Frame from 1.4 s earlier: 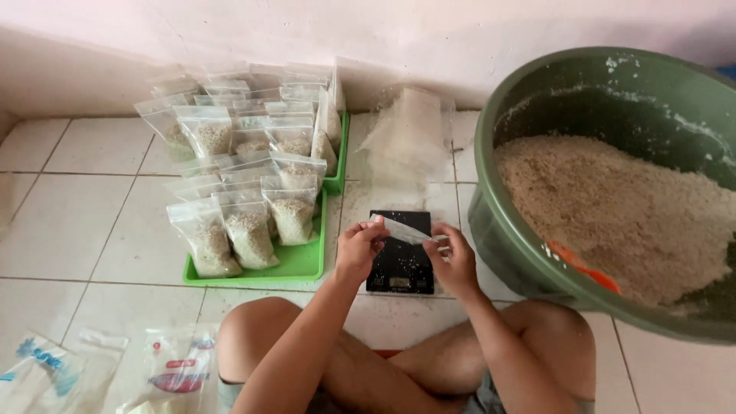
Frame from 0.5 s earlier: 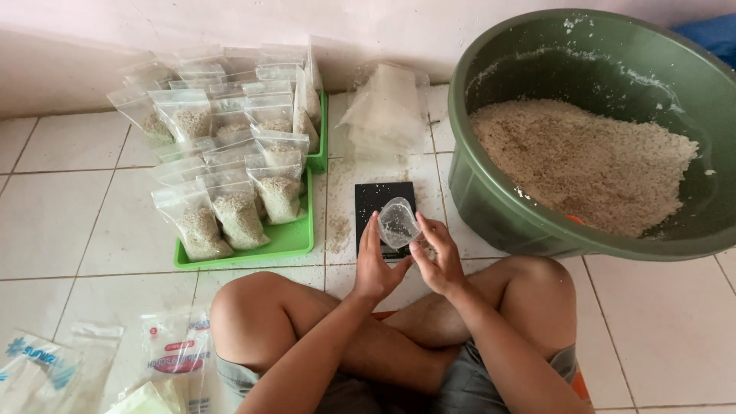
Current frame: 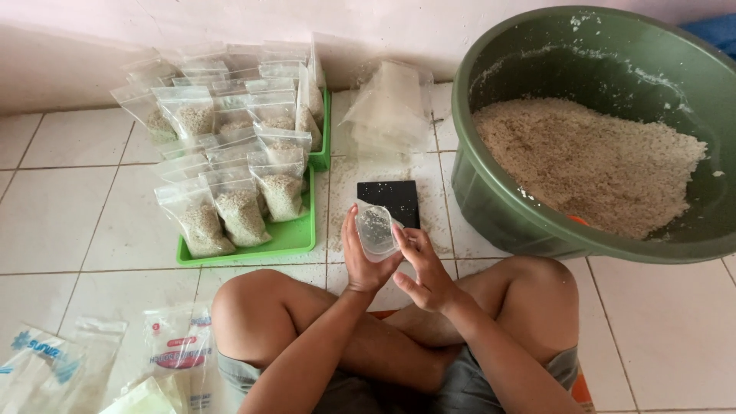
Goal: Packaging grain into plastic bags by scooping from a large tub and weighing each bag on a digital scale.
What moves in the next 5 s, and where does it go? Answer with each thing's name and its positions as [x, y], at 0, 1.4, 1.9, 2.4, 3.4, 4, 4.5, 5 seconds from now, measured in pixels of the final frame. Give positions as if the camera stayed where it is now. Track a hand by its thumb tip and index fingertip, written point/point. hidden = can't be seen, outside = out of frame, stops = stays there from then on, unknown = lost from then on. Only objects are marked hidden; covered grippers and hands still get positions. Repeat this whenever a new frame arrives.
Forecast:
clear plastic zip bag: [376, 230] [384, 235] [370, 230] [504, 124] [507, 150] [514, 152] [515, 150] [511, 146]
orange plastic scoop: [578, 220] [578, 220] [578, 220] [578, 220] [550, 212] [646, 154] [609, 95] [554, 160]
left hand: [410, 246]/[357, 209] [404, 246]/[369, 214] [395, 246]/[349, 205] [527, 173]/[501, 79] [512, 187]/[502, 116] [515, 186]/[507, 118] [515, 183]/[510, 113] [535, 174]/[504, 111]
right hand: [393, 276]/[391, 225] [403, 222]/[412, 210] [432, 240]/[423, 220] [591, 201]/[593, 191] [536, 238]/[544, 246] [631, 183]/[647, 178] [604, 131]/[593, 124] [552, 184]/[545, 184]

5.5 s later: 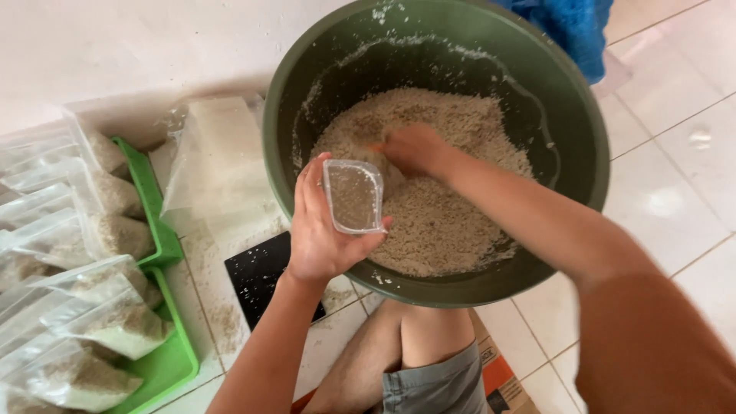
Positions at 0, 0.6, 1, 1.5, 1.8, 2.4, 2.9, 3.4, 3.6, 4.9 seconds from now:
clear plastic zip bag: [353, 197] [356, 191] [354, 189] [354, 189] [355, 188] [330, 203] [341, 201] [306, 210] [298, 200] [379, 167]
orange plastic scoop: [381, 148] [468, 106] [467, 181] [474, 191] [442, 146] [389, 190] [406, 108] [363, 179] [396, 158] [470, 196]
left hand: [398, 219]/[326, 156] [396, 218]/[324, 156] [396, 215]/[324, 153] [389, 218]/[322, 155] [390, 217]/[323, 154] [392, 220]/[294, 161] [399, 218]/[303, 162] [381, 218]/[257, 178] [371, 210]/[255, 157] [415, 214]/[341, 127]
right hand: [396, 158]/[399, 155] [485, 124]/[489, 113] [485, 172]/[491, 173] [499, 195]/[508, 192] [483, 147]/[486, 153] [421, 195]/[435, 199] [424, 130]/[418, 122] [400, 174]/[399, 183] [423, 160]/[388, 147] [535, 189]/[520, 177]

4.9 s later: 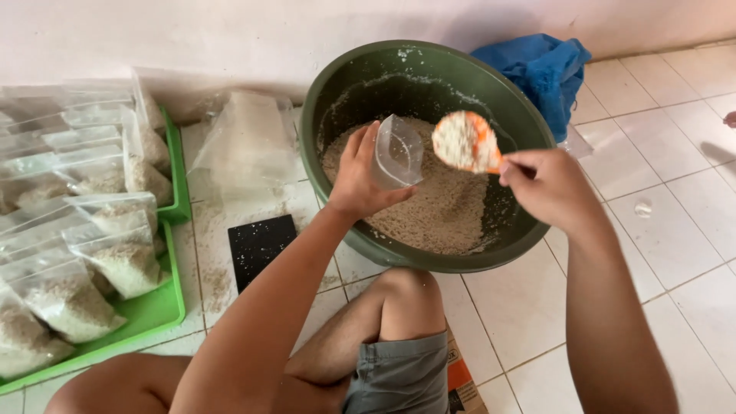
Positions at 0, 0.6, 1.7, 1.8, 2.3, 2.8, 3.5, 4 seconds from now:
orange plastic scoop: [468, 144] [412, 138] [444, 207] [450, 199] [452, 124] [407, 137] [422, 192] [438, 183]
left hand: [418, 194]/[375, 119] [419, 185]/[348, 115] [418, 181]/[353, 114] [417, 182]/[353, 113] [421, 182]/[347, 113] [418, 182]/[347, 114] stops
right hand: [506, 174]/[497, 170] [441, 172]/[449, 172] [455, 211]/[472, 221] [469, 206]/[477, 217] [492, 143]/[485, 152] [436, 167]/[446, 168] [442, 203]/[448, 204] [461, 192]/[459, 198]

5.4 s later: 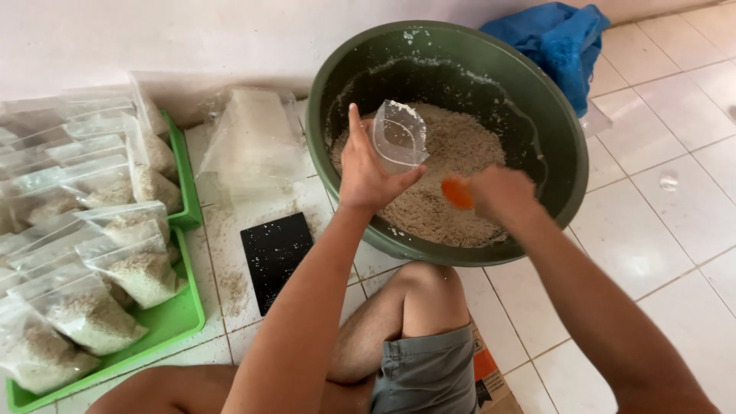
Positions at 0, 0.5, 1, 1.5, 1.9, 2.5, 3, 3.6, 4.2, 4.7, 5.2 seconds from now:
orange plastic scoop: [458, 192] [471, 202] [468, 122] [407, 127] [451, 137] [460, 198] [452, 105] [400, 125] [422, 196] [451, 159] [427, 111]
right hand: [478, 202]/[483, 198] [497, 205]/[510, 217] [511, 147]/[506, 157] [446, 158]/[450, 148] [486, 157]/[490, 161] [472, 199]/[481, 207] [492, 134]/[489, 134] [437, 162]/[442, 147] [447, 199]/[450, 202] [485, 170]/[477, 174] [464, 138]/[461, 139]

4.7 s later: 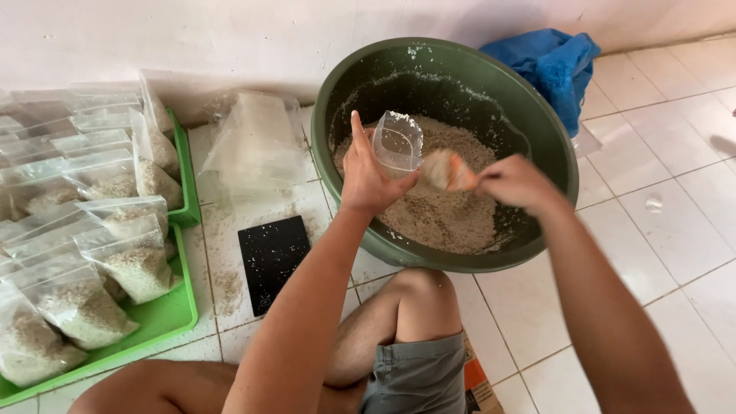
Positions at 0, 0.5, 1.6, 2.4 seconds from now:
orange plastic scoop: [452, 171] [434, 124] [437, 209] [437, 122]
right hand: [485, 184]/[476, 187] [469, 151]/[465, 152] [451, 208]/[461, 215] [472, 150]/[469, 153]

